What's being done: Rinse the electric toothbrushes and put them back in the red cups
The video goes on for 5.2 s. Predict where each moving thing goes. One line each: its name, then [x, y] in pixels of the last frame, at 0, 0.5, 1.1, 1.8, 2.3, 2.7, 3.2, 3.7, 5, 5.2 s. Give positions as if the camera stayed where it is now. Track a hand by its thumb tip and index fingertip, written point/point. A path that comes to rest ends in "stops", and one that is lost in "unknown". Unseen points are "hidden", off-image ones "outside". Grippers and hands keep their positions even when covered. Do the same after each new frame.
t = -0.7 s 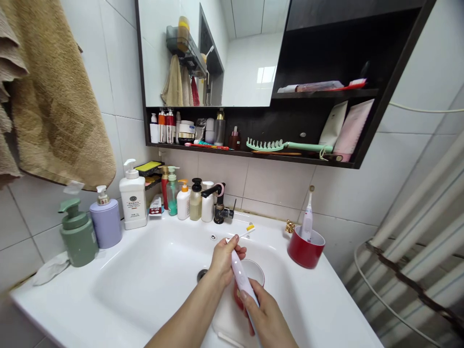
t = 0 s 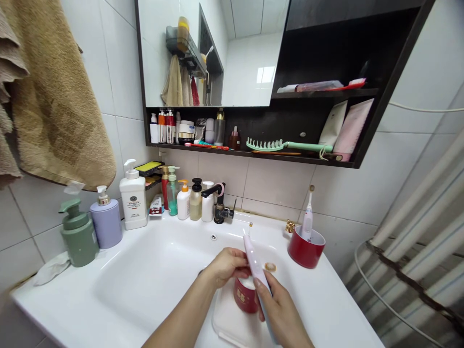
pink and blue electric toothbrush: [257, 276] [242, 281] [246, 278] [247, 288] [254, 252] [255, 254] [275, 216] stops
red cup with gold handle: [246, 293] [246, 293] [246, 293] [246, 293] [250, 296] [255, 289] [273, 237] [274, 231] stops
white toothbrush head with yellow bristles: [267, 267] [218, 228] [227, 224] [230, 220] [260, 202] [258, 216] [282, 187] stops
left hand: [251, 265]/[254, 264] [226, 232]/[223, 233] [233, 233]/[231, 235] [238, 232]/[239, 236] [247, 295]/[250, 280] [253, 282]/[260, 275] [272, 236]/[274, 231] [271, 232]/[271, 220] [242, 231]/[253, 263] [244, 248]/[247, 269]
right hand: [255, 276]/[250, 269] [243, 287]/[238, 284] [244, 284]/[239, 284] [249, 281]/[236, 289] [252, 244]/[249, 246] [254, 252]/[249, 253] [271, 215]/[271, 214] [276, 211]/[277, 208] [292, 228]/[295, 237] [304, 241]/[309, 247]

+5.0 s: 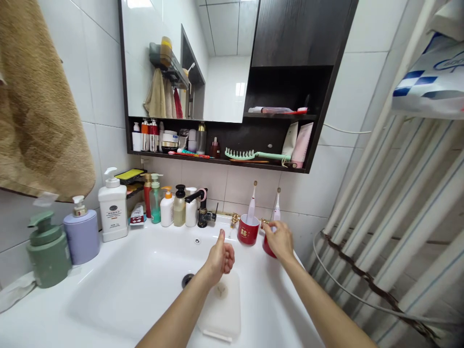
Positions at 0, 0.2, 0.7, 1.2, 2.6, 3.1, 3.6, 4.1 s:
pink and blue electric toothbrush: [251, 213] [251, 213] [251, 213] [251, 213] [265, 258] [237, 255] [234, 259] [252, 230]
Hello Kitty electric toothbrush: [276, 217] [276, 220] [245, 246] [217, 250] [214, 272] [213, 280] stops
red cup with gold handle: [248, 230] [248, 230] [248, 230] [248, 230] [239, 268] [230, 278] [231, 285] [246, 252]
red cup with gold handle: [271, 243] [274, 242] [246, 283] [226, 282] [201, 287] stops
white toothbrush head with yellow bristles: [254, 189] [254, 189] [254, 189] [254, 189] [290, 246] [243, 232] [238, 236] [257, 206]
left hand: [222, 229]/[231, 255] [224, 244]/[227, 263] [251, 253]/[246, 238] [210, 225]/[209, 225] [196, 234]/[197, 237] [199, 237]/[201, 241] stops
right hand: [262, 224]/[265, 231] [273, 234]/[276, 239] [246, 282]/[246, 285] [232, 284]/[229, 278] [243, 260]/[242, 258] [228, 274]/[234, 257] [231, 273]/[231, 264] [243, 244]/[240, 244]

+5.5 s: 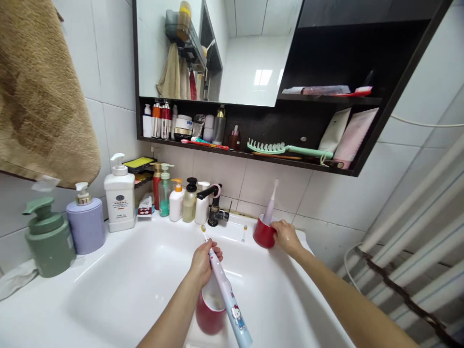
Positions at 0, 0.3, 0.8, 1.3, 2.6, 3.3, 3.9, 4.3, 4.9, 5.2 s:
pink and blue electric toothbrush: [268, 215] [268, 214] [264, 212] [260, 216] [262, 211] [257, 209] stops
Hello Kitty electric toothbrush: [229, 296] [229, 295] [229, 296] [229, 296] [229, 296] [198, 291] [171, 321] [219, 333] [233, 290] [239, 303]
red cup with gold handle: [211, 310] [211, 310] [211, 310] [211, 310] [211, 310] [211, 310] [232, 310] [249, 302] [250, 291] [250, 291]
white toothbrush head with yellow bristles: [276, 188] [272, 187] [268, 187] [265, 190] [266, 185] [256, 184] stops
left hand: [213, 239]/[214, 245] [214, 239]/[215, 244] [214, 239]/[216, 244] [214, 239]/[216, 244] [212, 239]/[215, 244] [196, 239]/[198, 243] [188, 269]/[191, 277] [216, 269]/[218, 276] [221, 241]/[225, 246] [228, 237]/[233, 246]
right hand: [272, 230]/[269, 232] [285, 229]/[277, 229] [268, 228]/[271, 234] [266, 225]/[264, 225] [266, 207]/[265, 204] [230, 271]/[225, 265] [233, 308]/[240, 269] [246, 302]/[257, 271] [235, 322]/[238, 287] [239, 308]/[229, 307]

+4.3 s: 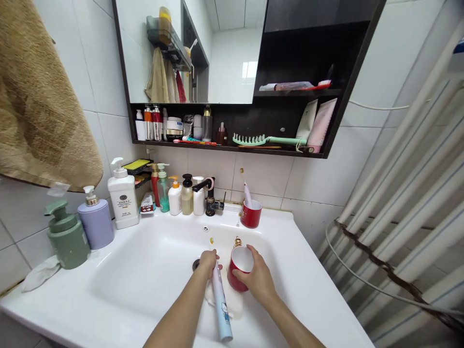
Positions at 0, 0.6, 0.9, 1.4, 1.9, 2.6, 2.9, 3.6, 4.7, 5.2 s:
Hello Kitty electric toothbrush: [220, 300] [228, 262] [233, 271] [249, 227] [256, 233] [282, 213] [280, 212] [279, 205] stops
red cup with gold handle: [241, 268] [240, 259] [240, 259] [242, 266] [261, 266] [287, 234] [282, 228] [278, 225] stops
flat white plastic box: [226, 295] [226, 295] [226, 295] [226, 295] [226, 295] [226, 295] [226, 295] hidden [225, 265] [226, 268]
left hand: [215, 250]/[217, 255] [215, 223]/[219, 228] [220, 219]/[224, 226] [237, 273]/[244, 264] [256, 270]/[264, 269] [286, 233]/[291, 231] [272, 241]/[274, 225] unknown
right hand: [239, 269]/[248, 246] [229, 281]/[231, 258] [230, 269]/[224, 272] [247, 229]/[247, 223] [258, 237]/[254, 241] [283, 211]/[281, 211] [281, 210]/[279, 210] [276, 201]/[276, 196] [226, 224]/[228, 221] [239, 209]/[239, 203]

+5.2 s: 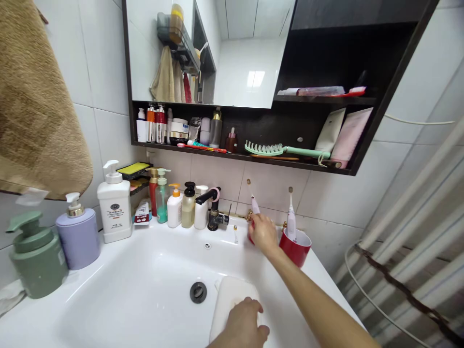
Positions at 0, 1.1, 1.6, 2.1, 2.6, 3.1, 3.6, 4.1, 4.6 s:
pink and blue electric toothbrush: [256, 210] [258, 204] [310, 300] [299, 296] [284, 299] [282, 292] [260, 310] [255, 288] [250, 294]
white toothbrush head with yellow bristles: [249, 186] [247, 176] [325, 226] [296, 223] [271, 227] [271, 228] [243, 244] [228, 233] [226, 234]
flat white plastic box: [233, 306] [236, 316] [236, 326] stops
left hand: [262, 331]/[263, 314] [256, 315]/[257, 304] [277, 267]/[278, 254] [304, 245]/[305, 239] [266, 235]/[266, 233] [271, 237]/[269, 228] [257, 259]/[260, 261] [245, 251]/[245, 253] [240, 250]/[240, 254]
right hand: [248, 227]/[247, 220] [255, 205]/[255, 197] [321, 286]/[309, 282] [319, 299]/[310, 275] [306, 310]/[295, 286] [298, 304]/[286, 283] [266, 309]/[258, 308] [259, 310]/[255, 298] [256, 308]/[248, 300]

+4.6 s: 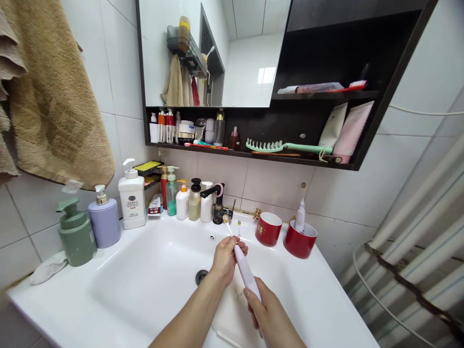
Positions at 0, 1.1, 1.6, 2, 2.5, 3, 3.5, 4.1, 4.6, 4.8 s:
pink and blue electric toothbrush: [248, 278] [262, 273] [259, 278] [260, 279] [254, 292] [254, 293] [257, 294] stops
white toothbrush head with yellow bristles: [228, 225] [246, 226] [249, 227] [242, 231] [229, 237] [228, 235] [233, 232] [235, 232] [238, 235] [238, 235]
left hand: [237, 236]/[238, 240] [248, 234]/[250, 237] [250, 230]/[245, 229] unknown
right hand: [249, 285]/[243, 280] [270, 288]/[265, 289] [267, 298]/[258, 286] [266, 295]/[259, 286] [257, 305]/[251, 295] [254, 304]/[249, 299] [256, 301]/[253, 307] [259, 304]/[254, 295] [258, 301]/[252, 294] [258, 299]/[252, 304]

